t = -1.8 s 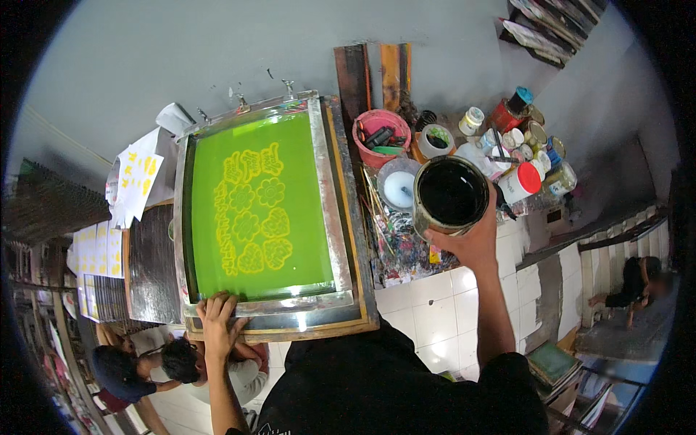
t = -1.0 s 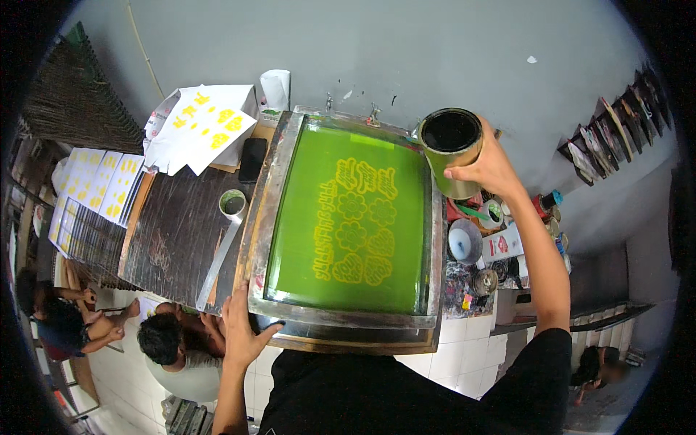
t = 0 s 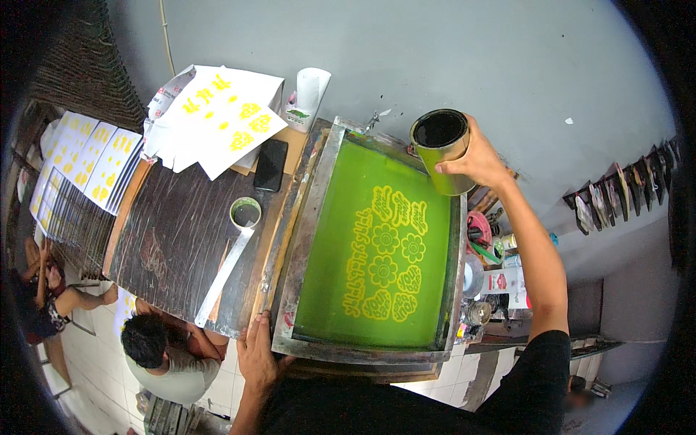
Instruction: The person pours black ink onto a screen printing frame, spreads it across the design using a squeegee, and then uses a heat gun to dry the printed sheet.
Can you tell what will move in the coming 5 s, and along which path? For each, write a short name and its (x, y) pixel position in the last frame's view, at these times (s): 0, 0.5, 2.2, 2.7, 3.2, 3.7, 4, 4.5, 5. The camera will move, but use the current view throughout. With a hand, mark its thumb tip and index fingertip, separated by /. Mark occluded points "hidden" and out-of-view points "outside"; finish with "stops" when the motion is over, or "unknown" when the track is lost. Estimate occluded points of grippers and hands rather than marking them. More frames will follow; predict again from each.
metal can of black ink: (444, 150) (440, 145) (437, 139) (446, 144) (453, 149) (488, 173) (501, 183) (485, 172) (456, 149)
right hand: (440, 167)/(454, 116) (435, 160)/(449, 108) (434, 150)/(443, 103) unknown

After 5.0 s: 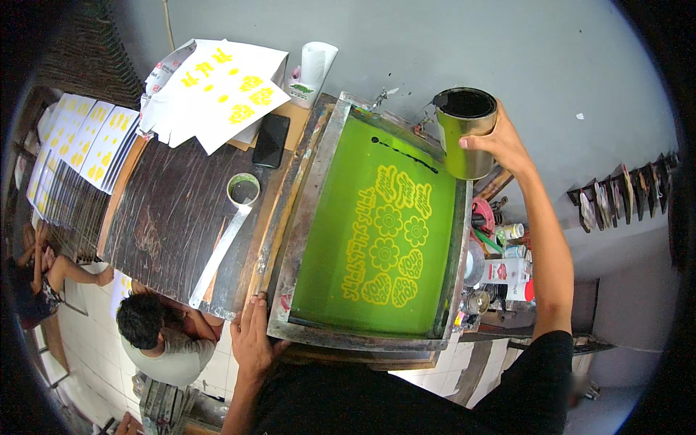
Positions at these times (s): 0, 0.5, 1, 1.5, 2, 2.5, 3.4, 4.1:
metal can of black ink: (467, 132) (483, 147) (500, 160) (504, 156) stops
right hand: (463, 141)/(477, 101) (481, 153)/(493, 120) (502, 164)/(513, 136) (508, 160)/(515, 133) (509, 158)/(515, 132) (510, 159)/(515, 135) (515, 164)/(519, 142) (518, 166)/(520, 143)

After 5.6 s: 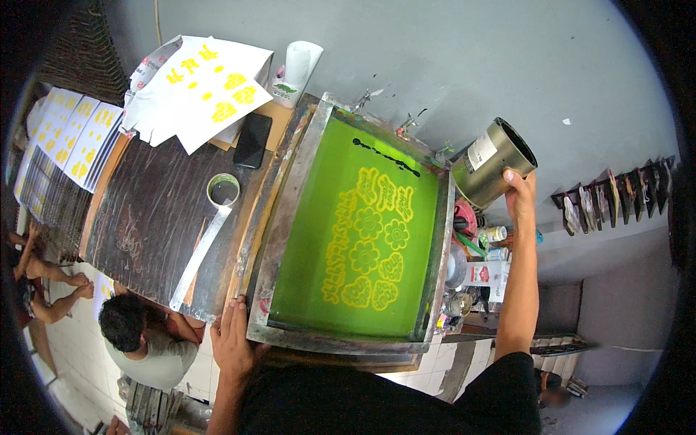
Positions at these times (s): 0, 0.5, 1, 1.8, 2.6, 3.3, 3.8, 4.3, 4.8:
metal can of black ink: (493, 162) (517, 216) (499, 320) (461, 312) stops
orange wooden squeegee: hidden (486, 178) (486, 178) (486, 178) (486, 178) (518, 197) (517, 250) (384, 190) (364, 187)
green screen printing frame: (356, 227) (361, 232) (355, 238) (303, 207) (311, 221) (327, 230) (338, 227) (367, 240) (363, 240)
left hand: (266, 345)/(238, 304) (265, 337)/(233, 299) (254, 330)/(220, 296) (207, 320)/(182, 294) (217, 328)/(193, 307) (236, 334)/(211, 313) (244, 328)/(218, 308) (279, 335)/(241, 294) (274, 336)/(241, 294)
right hand: (506, 174)/(509, 149) (523, 245)/(536, 210) (468, 328)/(498, 311) (422, 316)/(453, 309) (509, 199)/(519, 185) (536, 209)/(542, 203) (522, 272)/(528, 252) (390, 188)/(397, 188) (365, 184)/(375, 185)

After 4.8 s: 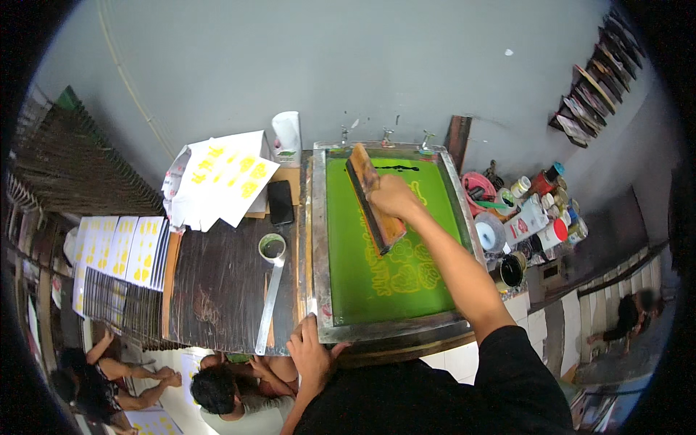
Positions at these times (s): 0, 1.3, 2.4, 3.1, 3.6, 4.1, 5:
orange wooden squeegee: (375, 199) (395, 158) (385, 152) (386, 165) (403, 254) (415, 270) (399, 288)
right hand: (371, 195)/(381, 194) (406, 161)/(404, 152) (391, 154)/(393, 146) (393, 170)/(392, 156) (413, 260)/(416, 249) (432, 281)/(437, 270) (407, 300)/(411, 286)

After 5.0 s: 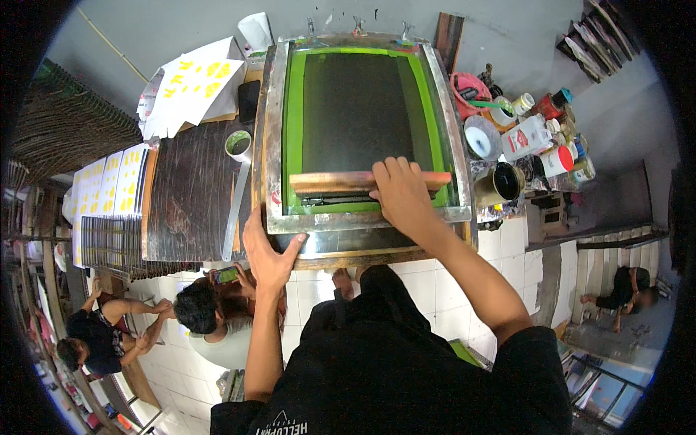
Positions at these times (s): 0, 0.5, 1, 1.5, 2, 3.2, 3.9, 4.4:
orange wooden squeegee: (370, 182) (368, 184) (368, 188) (364, 136) (357, 74) (358, 40) (359, 4) (528, 9)
left hand: (300, 235)/(257, 206) (301, 237)/(257, 207) (301, 238)/(257, 210) (299, 241)/(254, 213) (308, 251)/(257, 218) (307, 261)/(255, 225) (308, 253)/(256, 222) (305, 251)/(248, 220)
right hand: (376, 193)/(379, 174) (375, 196)/(377, 176) (376, 200)/(379, 184) (374, 150)/(376, 133) (369, 87)/(369, 70) (363, 45)/(366, 36) (385, 18)/(391, 11) (526, 17)/(526, 10)

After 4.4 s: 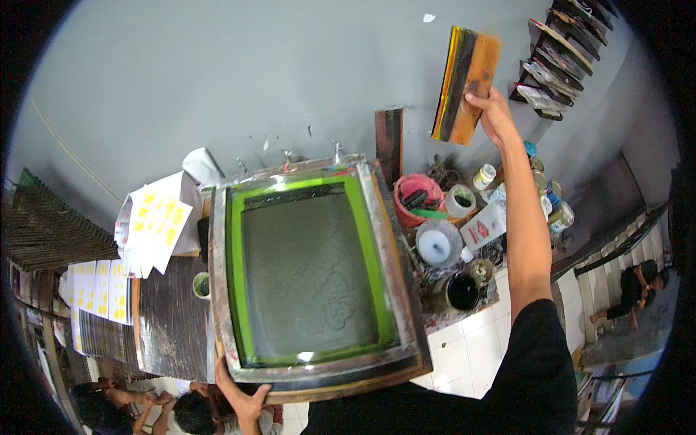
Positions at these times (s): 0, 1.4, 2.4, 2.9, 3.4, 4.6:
orange wooden squeegee: (465, 86) (427, 139) stops
green screen printing frame: (304, 270) (297, 278) (269, 74) (285, 77) (277, 76) (277, 76)
left hand: (271, 386)/(219, 361) (271, 382)/(205, 375) (150, 49)/(155, 52) (175, 40)/(177, 47) (153, 120)/(156, 112) outside
right hand: (466, 93)/(466, 82) (455, 135)/(457, 122) (487, 315)/(487, 302) (471, 356)/(472, 346) (449, 363)/(448, 351) (351, 388)/(347, 377)

